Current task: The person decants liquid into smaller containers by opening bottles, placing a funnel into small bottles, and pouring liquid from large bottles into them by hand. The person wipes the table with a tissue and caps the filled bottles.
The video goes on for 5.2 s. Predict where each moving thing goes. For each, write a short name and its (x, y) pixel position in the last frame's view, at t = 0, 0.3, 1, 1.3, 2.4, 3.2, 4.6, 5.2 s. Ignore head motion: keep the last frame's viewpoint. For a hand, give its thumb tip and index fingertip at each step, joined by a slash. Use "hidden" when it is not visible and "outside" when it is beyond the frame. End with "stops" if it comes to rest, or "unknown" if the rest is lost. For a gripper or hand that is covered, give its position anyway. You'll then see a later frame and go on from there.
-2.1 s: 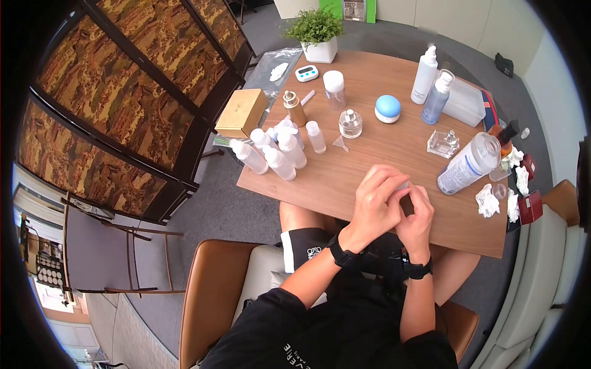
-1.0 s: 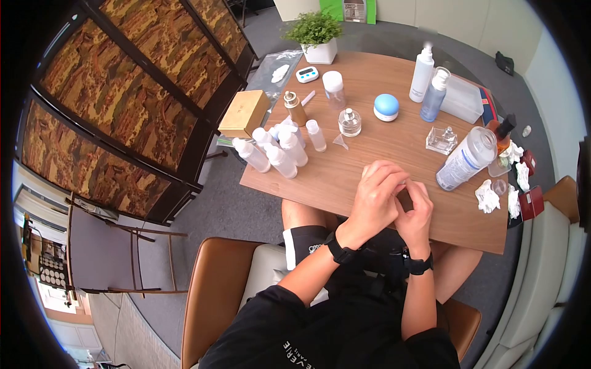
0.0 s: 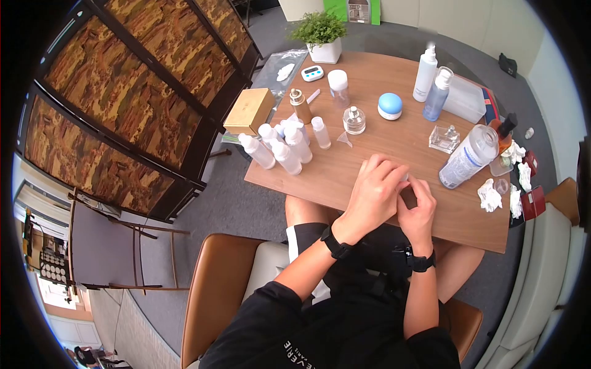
small frosted capped bottle: (404, 181) (382, 166) (332, 156) (324, 150) stops
gold pump bottle: (301, 107) (301, 107) (301, 107) (301, 107) (301, 107) (301, 107) (301, 105) (300, 88)
left hand: (401, 184)/(407, 168) (382, 172)/(385, 158) (331, 149)/(331, 138) (335, 157)/(336, 153) (357, 187)/(357, 190) stops
right hand: (396, 195)/(405, 173) (395, 191)/(406, 171) (398, 192)/(405, 177) (401, 193)/(404, 189) (459, 63)/(451, 41) (338, 77)/(335, 54) (299, 105)/(298, 91) (297, 92)/(300, 78)

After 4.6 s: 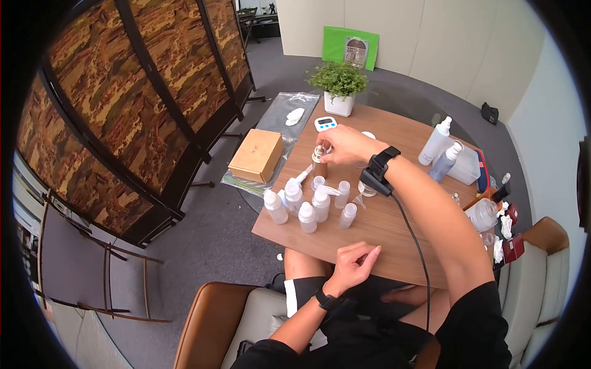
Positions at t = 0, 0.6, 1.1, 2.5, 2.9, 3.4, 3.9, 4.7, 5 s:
gold pump bottle: (320, 161) (325, 145) (402, 185) (415, 252) (413, 248) (412, 250) (416, 251) (411, 252) (411, 254)
left hand: (378, 248)/(377, 251) (378, 248)/(376, 252) (385, 253)/(386, 248) (413, 253)/(426, 247) (424, 257)/(419, 247) (408, 254)/(422, 247) (419, 255)/(430, 249) (414, 261)/(420, 243) (416, 265)/(421, 245)
right hand: (323, 163)/(320, 146) (325, 150)/(328, 134) (403, 193)/(412, 176) (411, 257)/(425, 237) (408, 259)/(421, 241) (408, 261)/(419, 241) stops

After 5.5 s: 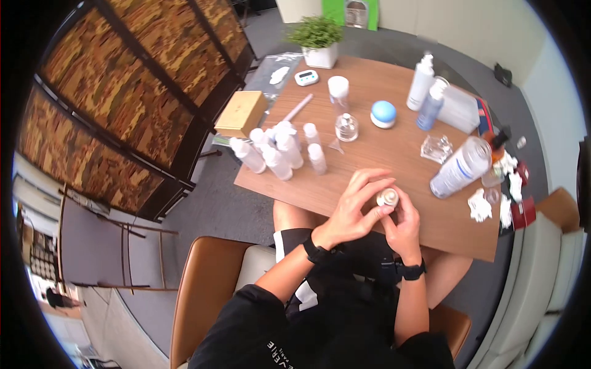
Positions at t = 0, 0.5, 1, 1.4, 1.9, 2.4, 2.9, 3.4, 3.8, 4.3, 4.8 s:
gold pump bottle: (388, 199) (389, 165) (305, 79) (301, 107) stops
left hand: (390, 209)/(391, 184) (345, 184)/(345, 189) (348, 188)/(349, 192) (348, 188)/(348, 192) (347, 189)/(348, 193) (346, 186)/(347, 192) stops
right hand: (378, 209)/(386, 188) (379, 174)/(395, 150) (302, 86)/(301, 68) (302, 112)/(302, 97) (317, 100)/(321, 84) (461, 59)/(456, 45) (465, 88)/(466, 71) (462, 94)/(463, 76) (457, 94)/(459, 76) (520, 162)/(528, 124) (467, 193)/(490, 145)

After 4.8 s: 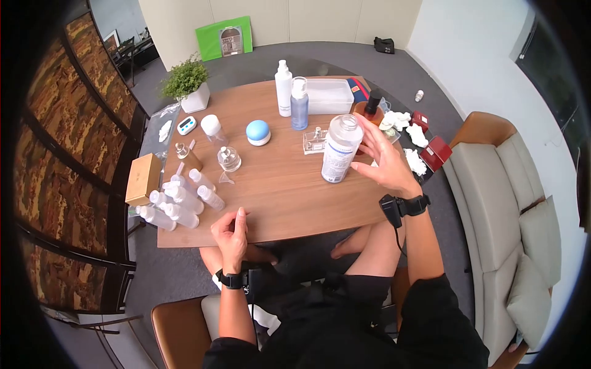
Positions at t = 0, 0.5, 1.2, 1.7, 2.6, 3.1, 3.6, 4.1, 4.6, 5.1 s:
clear bottle with wide white cap: (214, 131) (214, 131) (214, 131) (214, 131) (214, 131) (214, 131) (214, 131) (214, 131) (212, 129) (235, 107)
left hand: (241, 209)/(247, 214) (241, 210)/(247, 215) (241, 210)/(247, 215) (242, 210)/(247, 215) (244, 211)/(247, 214) (247, 211)/(250, 215) (247, 209)/(252, 214) (222, 119)/(213, 120) (213, 128)/(206, 113) (235, 102)/(222, 86)
right hand: (352, 167)/(358, 115) (336, 162)/(350, 124) (347, 128)/(361, 105) (338, 142)/(356, 109) (370, 160)/(377, 147) (318, 198)/(324, 203) (320, 199)/(326, 203) (320, 201)/(325, 203) (325, 200)/(329, 203) (325, 202)/(330, 204)

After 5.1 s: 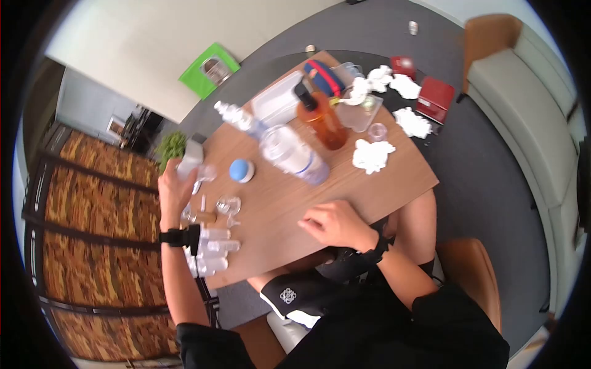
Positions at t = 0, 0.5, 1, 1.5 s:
clear bottle with wide white cap: (198, 173) (268, 220) (282, 222) (279, 224)
left hand: (195, 169)/(181, 161) (273, 222)/(257, 208) (279, 237)/(262, 225) (275, 230)/(250, 222)
right hand: (303, 224)/(311, 223) (295, 229)/(291, 202) (290, 236)/(283, 216) (284, 238)/(280, 214)

